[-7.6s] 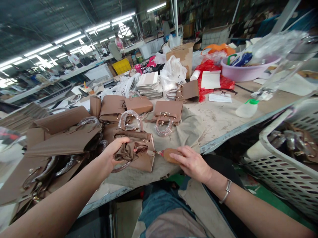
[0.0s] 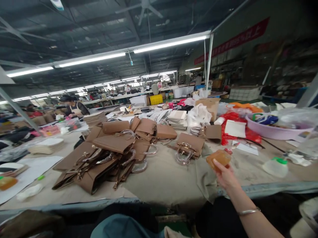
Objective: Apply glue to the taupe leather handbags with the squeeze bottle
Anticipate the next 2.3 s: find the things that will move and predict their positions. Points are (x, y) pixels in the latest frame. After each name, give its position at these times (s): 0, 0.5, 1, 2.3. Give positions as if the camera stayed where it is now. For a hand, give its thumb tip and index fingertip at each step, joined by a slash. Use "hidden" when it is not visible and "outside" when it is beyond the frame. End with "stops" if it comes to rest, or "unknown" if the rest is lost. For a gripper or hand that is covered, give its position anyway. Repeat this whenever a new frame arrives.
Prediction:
taupe leather handbag with wrapped handles: (189, 145) (189, 145) (189, 145) (170, 176)
amber glue squeeze bottle with red nozzle: (220, 159) (233, 161) stops
right hand: (214, 161)/(217, 157) (227, 166)/(245, 162) (178, 161)/(178, 157) (186, 210)/(187, 194)

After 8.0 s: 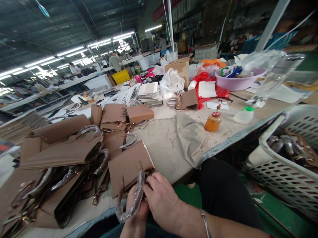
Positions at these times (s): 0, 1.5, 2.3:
taupe leather handbag with wrapped handles: (131, 169) (119, 194) (121, 193)
amber glue squeeze bottle with red nozzle: (213, 122) (201, 163) (178, 208)
left hand: (144, 185)/(140, 182) (118, 223)/(116, 232) (123, 221)/(120, 229)
right hand: (146, 193)/(142, 189) (197, 171)/(195, 153) (181, 215)/(173, 198)

